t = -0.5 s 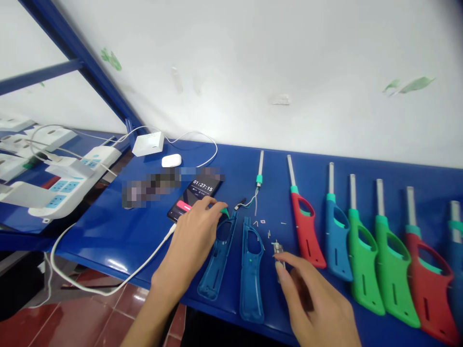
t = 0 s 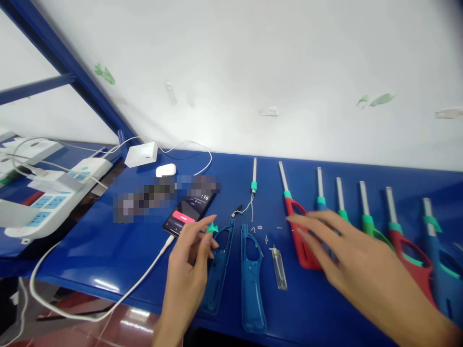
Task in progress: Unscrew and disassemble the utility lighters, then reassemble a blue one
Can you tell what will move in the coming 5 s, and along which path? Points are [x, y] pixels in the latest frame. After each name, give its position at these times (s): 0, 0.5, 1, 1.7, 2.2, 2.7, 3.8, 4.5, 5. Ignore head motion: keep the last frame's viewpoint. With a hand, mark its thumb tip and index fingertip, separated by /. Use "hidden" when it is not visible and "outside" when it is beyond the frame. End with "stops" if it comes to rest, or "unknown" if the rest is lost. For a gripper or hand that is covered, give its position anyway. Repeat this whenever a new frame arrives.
green plastic trigger: [213, 229] [199, 231] [198, 234] [227, 253] [250, 255] [249, 250] [261, 299] [229, 194] [229, 194]
metal nozzle tube with green collar and wires: [254, 185] [251, 180] [275, 188] [319, 257] hidden hidden [329, 245] [349, 243] [313, 242]
left hand: [210, 232]/[214, 218] [198, 235]/[201, 225] [195, 237]/[197, 226] [228, 252]/[225, 247] [250, 249]/[252, 241] [254, 247]/[243, 238] [262, 270]/[268, 293] [213, 253]/[213, 246] [209, 291]/[205, 265]
right hand: [313, 233]/[289, 217] [260, 186]/[243, 192] [278, 195]/[262, 187] [320, 269]/[303, 247] unknown

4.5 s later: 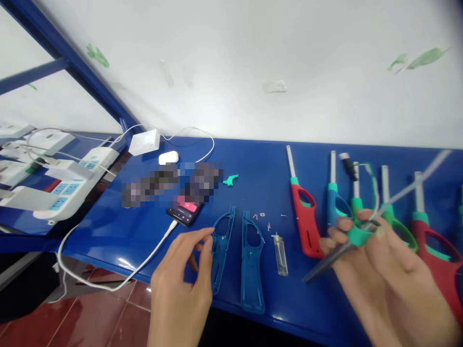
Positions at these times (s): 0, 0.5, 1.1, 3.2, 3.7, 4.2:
metal nozzle tube with green collar and wires: [359, 234] [317, 231] [293, 236] hidden hidden hidden
blue lighter casing half: [221, 251] [217, 258] [223, 258] [226, 278] [231, 276] [233, 279]
left hand: [211, 239]/[213, 233] [209, 274]/[206, 250] [218, 281]/[211, 253] [224, 254]/[217, 228] [228, 244]/[219, 226] [229, 242]/[217, 225]
right hand: [366, 229]/[352, 219] [324, 234]/[335, 223] [296, 245]/[305, 235] unknown

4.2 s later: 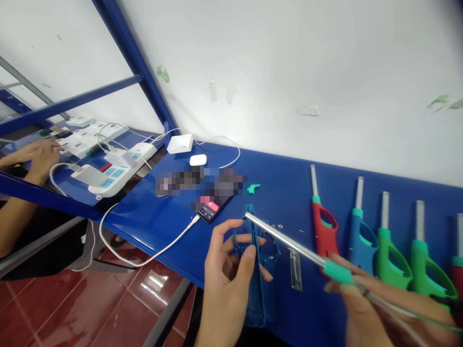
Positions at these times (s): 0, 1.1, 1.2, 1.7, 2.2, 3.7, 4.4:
metal nozzle tube with green collar and wires: hidden [326, 250] [318, 253] [353, 256] [344, 239] [349, 223] [358, 215]
blue lighter casing half: [255, 272] [275, 303] [275, 308] [254, 290] [229, 239] [289, 278] [295, 285]
left hand: [254, 239]/[241, 223] [294, 290]/[284, 256] [294, 287]/[284, 255] [265, 265]/[257, 232] [239, 226]/[241, 208] [285, 247]/[297, 242] [297, 265]/[294, 251]

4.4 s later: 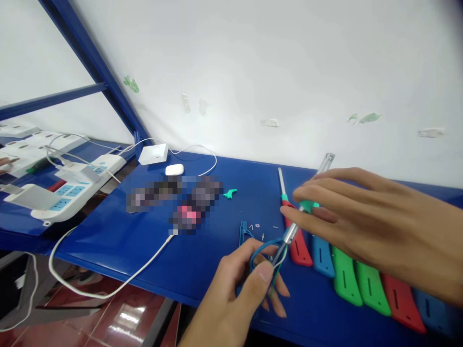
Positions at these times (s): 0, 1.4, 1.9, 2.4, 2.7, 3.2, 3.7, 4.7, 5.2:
green plastic trigger: [229, 194] [229, 194] [229, 194] [229, 194] [229, 194] [229, 194] [229, 194] [271, 245] [246, 286]
metal nozzle tube with green collar and wires: [307, 205] [188, 236] [194, 255] [214, 262] [213, 257] [210, 263] [207, 265] [216, 261] [217, 260]
blue lighter casing half: [266, 273] [198, 317] [259, 295] [278, 308] [277, 309] [278, 307] stops
blue lighter casing half: [245, 237] [252, 253] [258, 246] stops
left hand: [268, 255]/[268, 245] [193, 263]/[202, 259] [230, 267]/[229, 267] [240, 281]/[239, 315] [227, 279]/[244, 271] [215, 277]/[240, 276] [218, 274]/[237, 278] [232, 281]/[245, 260] [237, 284]/[244, 273]
right hand: [340, 215]/[289, 218] [263, 304]/[250, 286] unknown

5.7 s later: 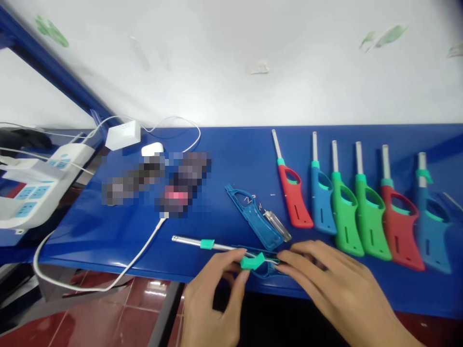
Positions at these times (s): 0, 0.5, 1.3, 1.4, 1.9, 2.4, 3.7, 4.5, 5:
green plastic trigger: [252, 261] [261, 268] [259, 267] [259, 267] [259, 267] [259, 267] [265, 267] [265, 259] [260, 260]
metal nozzle tube with green collar and wires: [207, 244] [207, 244] [214, 238] [214, 239] [208, 254] [209, 248] [204, 261] stops
left hand: [241, 272]/[248, 257] [248, 275]/[258, 264] [224, 246]/[238, 230] [225, 245]/[238, 235] [216, 256]/[235, 253] [210, 253]/[234, 250] [256, 271]/[262, 260] [248, 265]/[266, 254] [242, 261]/[260, 251]
right hand: [300, 271]/[279, 261] [289, 260]/[283, 260] [292, 272]/[284, 258] [294, 268]/[283, 259] [296, 266]/[285, 261] [296, 267]/[283, 259] [301, 264]/[289, 260] [302, 268]/[288, 263] [301, 272]/[290, 267]

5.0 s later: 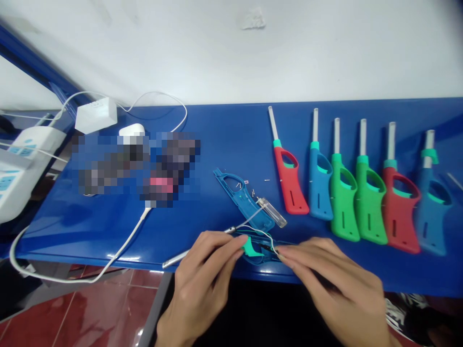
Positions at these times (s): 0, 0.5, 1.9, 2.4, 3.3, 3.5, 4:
left hand: [231, 250]/[249, 241] [229, 252]/[250, 242] [241, 260]/[245, 249] [244, 262]/[252, 258] [257, 259]/[255, 259] [253, 255]/[253, 247] [253, 253]/[256, 242]
right hand: [293, 258]/[282, 256] [288, 260]/[278, 257] [289, 258]/[275, 253] [294, 259]/[276, 252] [290, 251]/[274, 247] [289, 252]/[279, 250] [289, 256]/[277, 256]

